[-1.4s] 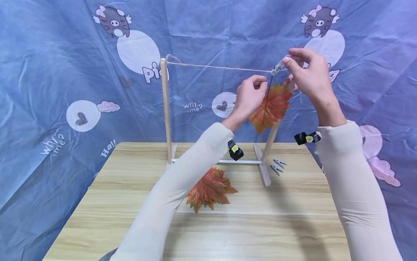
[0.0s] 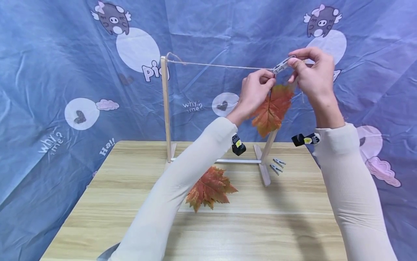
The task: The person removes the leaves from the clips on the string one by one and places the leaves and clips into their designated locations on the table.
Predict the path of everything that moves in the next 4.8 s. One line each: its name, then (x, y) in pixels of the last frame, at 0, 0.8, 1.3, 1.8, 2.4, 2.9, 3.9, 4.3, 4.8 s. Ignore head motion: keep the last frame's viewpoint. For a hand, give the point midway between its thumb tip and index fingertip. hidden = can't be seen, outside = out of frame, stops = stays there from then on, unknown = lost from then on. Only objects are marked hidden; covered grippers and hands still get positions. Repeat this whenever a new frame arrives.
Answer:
orange maple leaf: (271, 109) (268, 111) (260, 116) (252, 118) (235, 128) (222, 134) (207, 157) (207, 169) (204, 179)
pale gray clothespin: (282, 65) (287, 62) (289, 61) (288, 68) (291, 87) (289, 108) (287, 141) (288, 152) (287, 162)
left hand: (282, 77) (279, 79) (271, 82) (261, 85) (239, 96) (221, 106) (201, 135) (200, 147) (198, 158)
right hand: (295, 55) (302, 51) (302, 52) (301, 63) (302, 84) (299, 105) (296, 141) (296, 154) (294, 164)

